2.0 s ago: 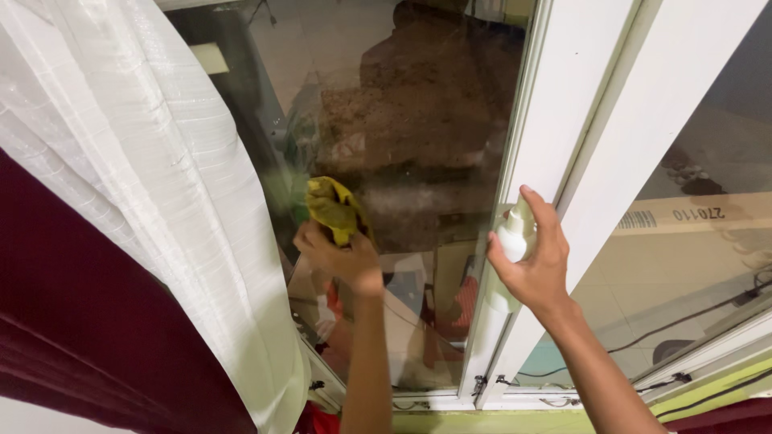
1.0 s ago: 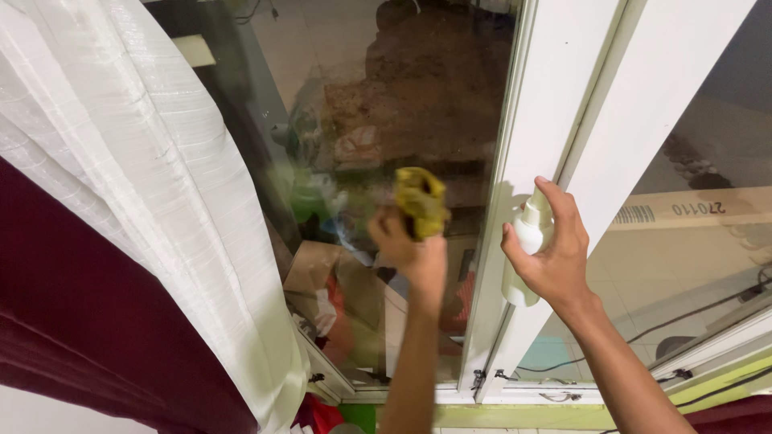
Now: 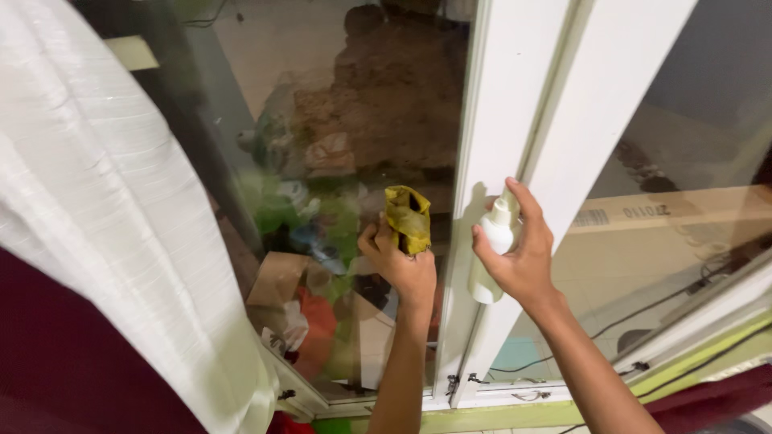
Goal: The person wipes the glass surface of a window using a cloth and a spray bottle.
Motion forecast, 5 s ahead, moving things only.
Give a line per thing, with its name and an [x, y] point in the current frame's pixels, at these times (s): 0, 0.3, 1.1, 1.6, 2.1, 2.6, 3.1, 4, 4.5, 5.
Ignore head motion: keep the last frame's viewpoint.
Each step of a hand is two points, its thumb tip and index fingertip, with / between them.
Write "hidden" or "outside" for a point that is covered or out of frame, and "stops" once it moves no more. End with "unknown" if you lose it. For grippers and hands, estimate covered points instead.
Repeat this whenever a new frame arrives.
yellow cleaning cloth: [408, 218] [409, 213] [438, 223] [427, 158] [289, 187] [453, 178] [305, 211] [451, 196] [354, 205] [320, 200]
left hand: [413, 229]/[387, 213] [406, 229]/[383, 210] [442, 240]/[417, 222] [433, 194]/[404, 164] [307, 210]/[272, 194] [446, 210]/[419, 173] [327, 227]/[296, 212] [438, 232]/[426, 184] [372, 230]/[337, 210] [338, 227]/[304, 209]
right hand: [476, 229]/[511, 179] [478, 228]/[518, 175] [492, 225]/[540, 177] [473, 224]/[518, 175] [471, 225]/[512, 179] [483, 221]/[525, 175] [478, 218]/[521, 172] [489, 222]/[533, 178] [480, 224]/[521, 181] [484, 226]/[525, 182]

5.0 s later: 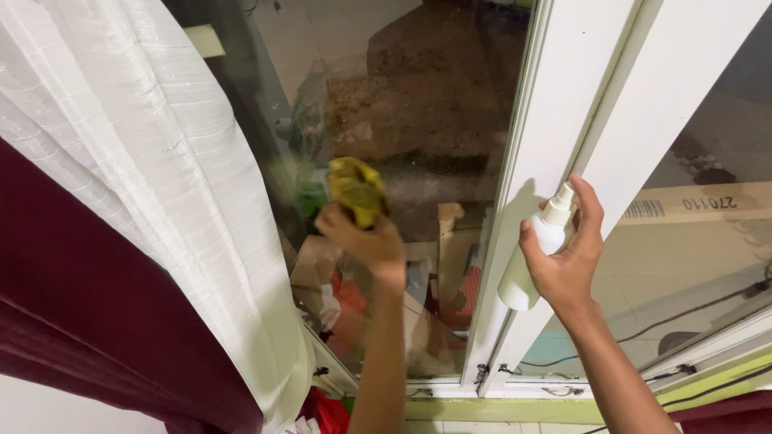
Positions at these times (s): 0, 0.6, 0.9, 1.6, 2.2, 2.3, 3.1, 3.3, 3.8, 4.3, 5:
yellow cleaning cloth: [357, 190] [468, 204] [346, 222] [466, 203] [461, 267] [459, 268] [449, 245] [440, 271] [415, 231] [343, 259] [420, 245]
white spray bottle: [536, 248] [533, 247] [532, 248] [545, 250] [541, 258] [542, 258] [547, 263] [546, 263] [541, 263] stops
left hand: [373, 217]/[341, 199] [474, 226]/[442, 197] [363, 234]/[332, 221] [471, 212]/[442, 203] [459, 282]/[467, 250] [456, 285]/[467, 254] [460, 260]/[466, 228] [451, 275]/[465, 254] [420, 244]/[397, 219] [358, 261]/[328, 265] [430, 260]/[397, 244]
right hand: [526, 222]/[574, 177] [523, 221]/[573, 176] [522, 222]/[572, 179] [537, 224]/[589, 182] [531, 232]/[577, 191] [533, 232]/[580, 190] [538, 238]/[584, 197] [536, 239]/[581, 197] [533, 238]/[577, 196] [528, 232]/[569, 192] [527, 236]/[569, 195]

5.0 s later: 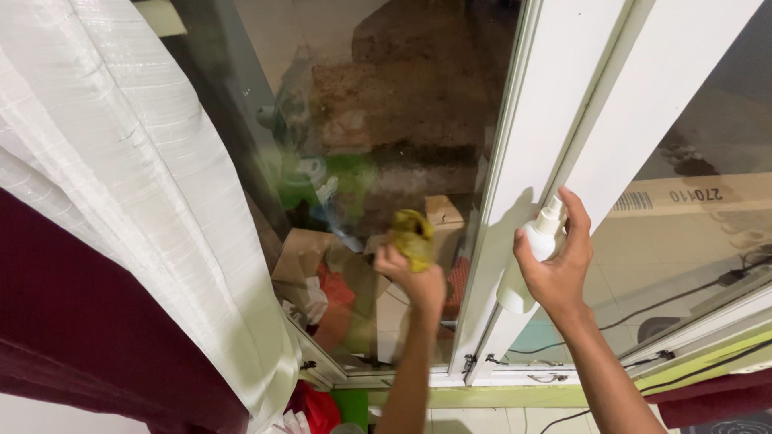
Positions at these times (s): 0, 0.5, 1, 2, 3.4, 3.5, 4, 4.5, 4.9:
yellow cleaning cloth: [411, 239] [325, 231] [463, 236] [465, 243] [435, 253] [431, 267] [383, 239] [310, 236] [308, 235]
white spray bottle: [531, 254] [531, 255] [532, 254] [558, 258] [541, 270] [538, 271] [511, 268] stops
left hand: [422, 254]/[388, 238] [347, 237]/[309, 241] [467, 247]/[439, 223] [458, 256]/[446, 226] [451, 269]/[460, 238] [441, 277]/[454, 251] [381, 258]/[363, 228] [324, 255]/[287, 229] [334, 244]/[295, 230]
right hand: [520, 232]/[564, 190] [518, 231]/[560, 189] [521, 229]/[563, 188] [549, 234]/[594, 193] [529, 248]/[571, 207] [525, 247]/[566, 206] [497, 246]/[533, 204] [500, 245]/[540, 201] [500, 248]/[551, 200]

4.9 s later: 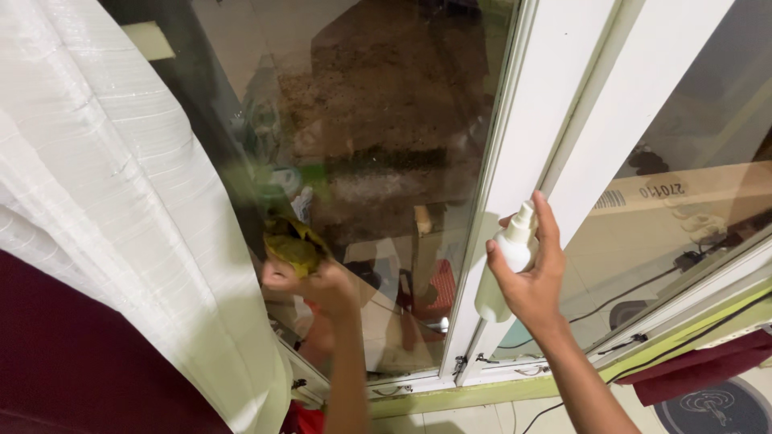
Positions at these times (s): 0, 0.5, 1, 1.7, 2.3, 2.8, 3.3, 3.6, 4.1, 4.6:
yellow cleaning cloth: [294, 245] [428, 228] [325, 253] [442, 235] [333, 162] [334, 150] [303, 88] [304, 102] [299, 116] [291, 76]
white spray bottle: [508, 263] [504, 251] [526, 255] [514, 264] [514, 219] [551, 187] [594, 135] [564, 149] [541, 207] [542, 218]
left hand: [322, 252]/[281, 241] [428, 255]/[409, 216] [342, 258]/[300, 257] [450, 262]/[417, 230] [346, 169]/[306, 140] [353, 148]/[298, 133] [330, 100]/[264, 68] [325, 123]/[267, 90] [320, 124]/[260, 107] [308, 105]/[237, 73]
right hand: [491, 244]/[538, 194] [491, 232]/[536, 186] [505, 238]/[551, 194] [493, 247]/[532, 201] [490, 201]/[536, 131] [511, 161]/[569, 84] [553, 96]/[631, 21] [534, 109]/[607, 43] [510, 177]/[546, 131] [512, 193]/[554, 139]

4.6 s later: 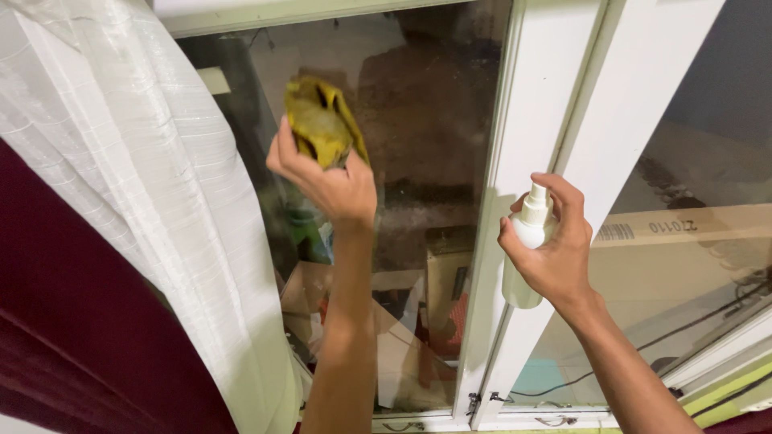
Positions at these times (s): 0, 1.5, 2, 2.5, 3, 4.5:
yellow cleaning cloth: [323, 122] [447, 190] [454, 65] [443, 235] [447, 91] [415, 267]
white spray bottle: [528, 244] [568, 186] [568, 187] [568, 190] [565, 193] [561, 202]
left hand: [335, 143]/[283, 120] [440, 190]/[477, 165] [431, 81]/[483, 17] [437, 234]/[470, 215] [427, 103]/[478, 51] [417, 260]/[390, 253]
right hand: [504, 221]/[537, 177] [536, 161]/[574, 104] [539, 160]/[576, 109] [537, 165]/[574, 115] [535, 168]/[571, 113] [530, 178]/[566, 124]

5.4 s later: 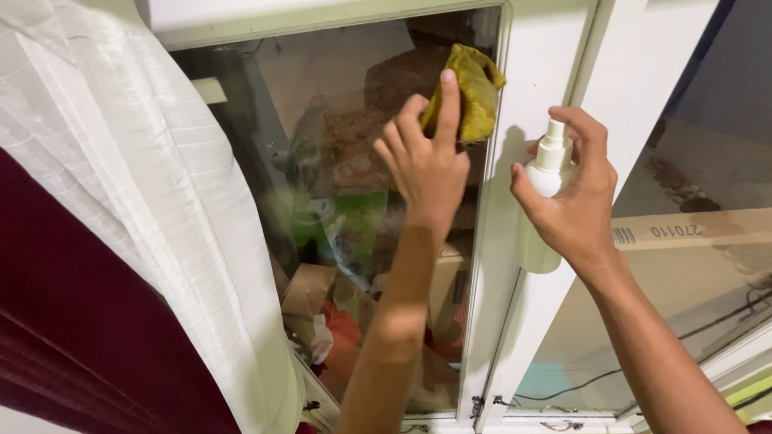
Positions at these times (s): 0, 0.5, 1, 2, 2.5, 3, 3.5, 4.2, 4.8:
yellow cleaning cloth: [466, 96] [361, 95] [455, 80] [432, 94] [327, 102] [307, 93] [437, 180] [272, 229] [285, 244]
white spray bottle: [544, 195] [537, 199] [532, 199] [518, 191] [480, 172] [500, 169] [509, 183] [405, 214] [411, 256]
left hand: [441, 126]/[442, 78] [354, 128]/[344, 69] [408, 113]/[441, 55] [405, 137]/[406, 75] [324, 146]/[290, 87] [323, 122]/[260, 82] [423, 182]/[451, 152] [273, 233]/[255, 224] [289, 246]/[259, 236]
right hand: [517, 167]/[556, 112] [510, 175]/[548, 118] [504, 176]/[539, 121] [493, 164]/[533, 116] [456, 143]/[486, 90] [481, 141]/[514, 92] [492, 151]/[524, 105] [382, 193]/[383, 152] [387, 244]/[388, 207]

